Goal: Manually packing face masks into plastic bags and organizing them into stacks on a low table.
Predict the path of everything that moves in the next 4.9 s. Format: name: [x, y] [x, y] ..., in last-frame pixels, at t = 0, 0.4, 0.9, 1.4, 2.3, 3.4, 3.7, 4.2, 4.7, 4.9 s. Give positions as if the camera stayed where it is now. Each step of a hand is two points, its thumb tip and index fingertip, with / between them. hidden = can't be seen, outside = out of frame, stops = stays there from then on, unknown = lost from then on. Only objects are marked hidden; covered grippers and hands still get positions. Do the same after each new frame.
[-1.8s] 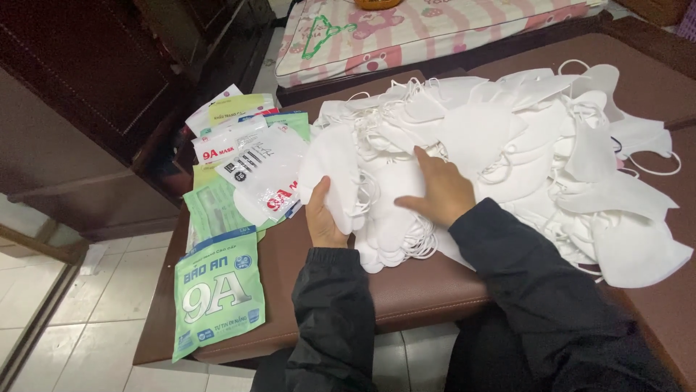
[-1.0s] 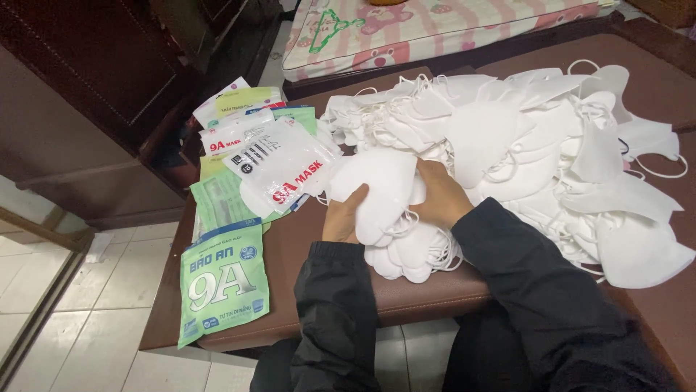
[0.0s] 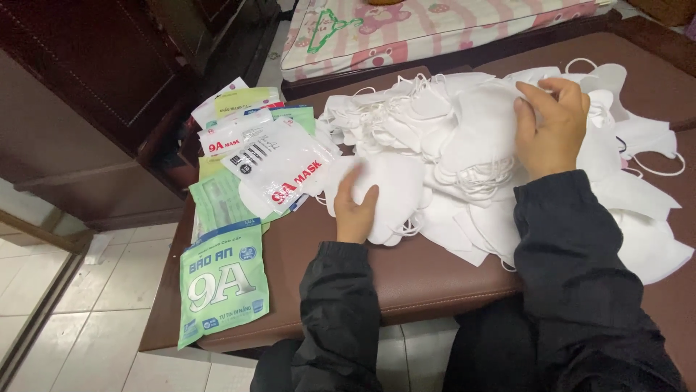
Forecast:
small stack of white masks: [381, 196] [382, 229] stops
thin bunch of white masks: [485, 122] [492, 106] [405, 191] [406, 196] [406, 183] [399, 193] [406, 189] [397, 194] stops
white face mask: hidden hidden hidden hidden hidden hidden hidden hidden [480, 135] [467, 129]
left hand: [374, 189]/[359, 166] [374, 195]/[385, 187] [357, 174]/[376, 177] [372, 180]/[379, 182] [349, 182]/[346, 178] [370, 182]/[369, 184] [368, 184]/[347, 159] [369, 181]/[365, 194] stops
right hand: [522, 100]/[517, 86] [540, 88]/[541, 75] [426, 155]/[428, 151] [419, 164]/[420, 162] [440, 145]/[444, 141] [420, 167]/[423, 163] [429, 159]/[432, 155] [461, 134]/[460, 124] [512, 123]/[519, 106] [506, 104]/[506, 99]

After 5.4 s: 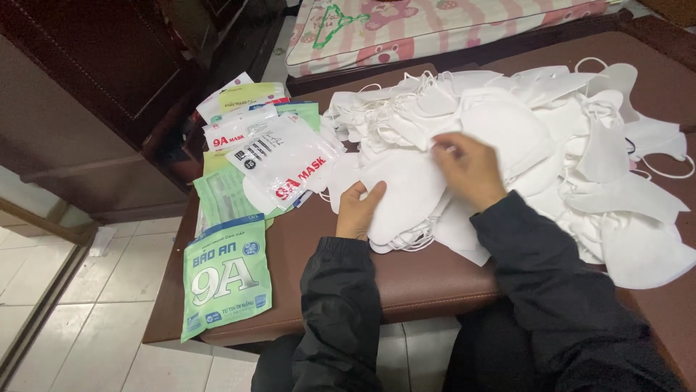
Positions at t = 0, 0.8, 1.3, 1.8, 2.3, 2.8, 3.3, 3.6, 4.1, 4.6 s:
thin bunch of white masks: hidden [484, 131] [419, 176] [407, 186] [402, 174] [417, 196] [408, 195] [414, 203] [409, 195] [409, 197]
left hand: [381, 182]/[378, 188] [381, 181]/[380, 173] [382, 179]/[377, 175] [385, 177]/[387, 174] [386, 176]/[378, 168] [371, 174]/[370, 169] [368, 173]/[368, 167] [368, 175]/[369, 168] [370, 173]/[369, 167] [369, 171]/[378, 169]
right hand: [437, 150]/[434, 139] [528, 104]/[526, 95] [449, 140]/[449, 131] [439, 150]/[438, 146] [444, 145]/[443, 142] [436, 161]/[432, 149] [425, 166]/[425, 142] [421, 175]/[421, 154] [429, 162]/[433, 154] [427, 160]/[431, 157]

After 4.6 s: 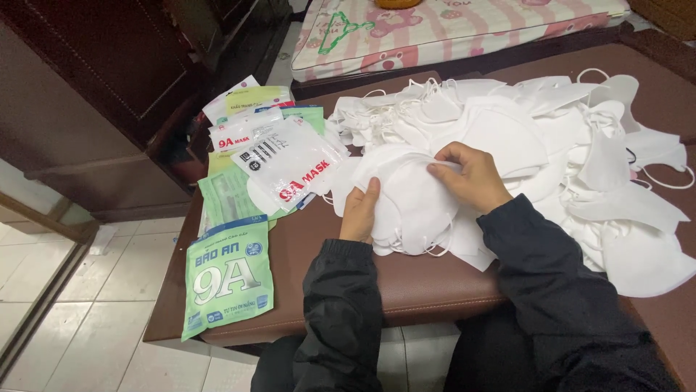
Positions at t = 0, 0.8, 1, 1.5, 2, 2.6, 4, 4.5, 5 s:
thin bunch of white masks: [413, 201] [415, 193] [405, 202] [411, 200] [398, 192] [398, 192] hidden hidden hidden
white face mask: hidden hidden hidden hidden [488, 136] [474, 144] [413, 182] [416, 183] [413, 200]
left hand: [374, 175]/[383, 173] [376, 176]/[377, 180] [395, 180]/[386, 179] [407, 195]/[406, 180] [390, 192]/[394, 182] [390, 183]/[394, 180] [395, 179]/[396, 180] [367, 170]/[389, 180] [401, 186]/[397, 185]
right hand: [432, 166]/[435, 163] [453, 147]/[449, 146] [435, 161]/[432, 155] [425, 163]/[429, 145] [500, 147]/[525, 123] [497, 127]/[499, 118] [437, 159]/[440, 155] [442, 154]/[446, 150] [500, 143]/[515, 121]

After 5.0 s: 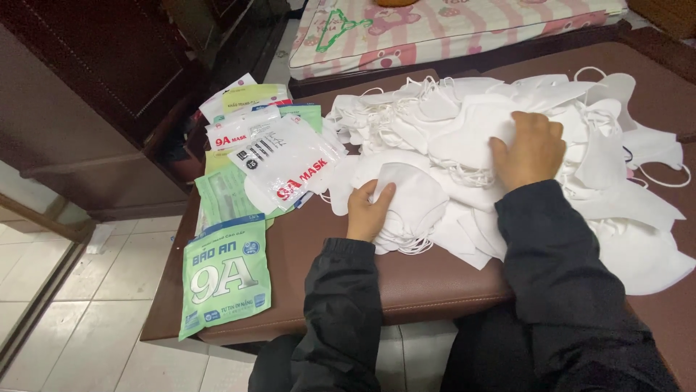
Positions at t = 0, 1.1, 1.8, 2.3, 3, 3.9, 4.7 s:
white face mask: [478, 131] [408, 196] [409, 197] hidden hidden hidden hidden
white face mask: hidden hidden [482, 131] [437, 168] [409, 194] stops
left hand: [399, 184]/[395, 183] [373, 168]/[387, 177] [387, 188]/[390, 173] [386, 182]/[393, 175] [392, 184]/[377, 202] [381, 179]/[388, 177] [381, 179]/[385, 186]
right hand: [499, 140]/[514, 119] [417, 175]/[420, 170] [516, 135]/[534, 122] [472, 135]/[473, 128] [506, 140]/[535, 115] [511, 133]/[525, 117] [520, 126]/[520, 126]

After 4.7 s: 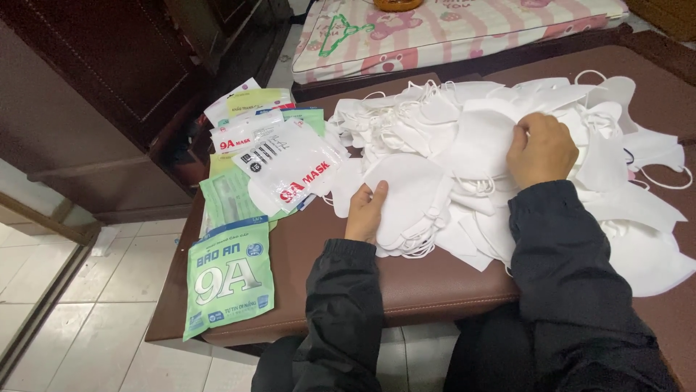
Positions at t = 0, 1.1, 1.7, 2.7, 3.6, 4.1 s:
white face mask: [486, 139] [412, 192] [412, 192] hidden hidden hidden
white face mask: hidden [479, 132] [484, 128] [409, 200] [417, 187] [400, 199]
left hand: [383, 182]/[387, 189] [393, 183]/[384, 195] [390, 180]/[387, 176] [382, 177]/[397, 172] [383, 177]/[387, 173] [397, 184]/[346, 153]
right hand: [522, 130]/[522, 130] [492, 139]/[501, 128] [511, 123]/[523, 113] [425, 167]/[422, 160] [443, 156]/[453, 147] [420, 170]/[427, 159]

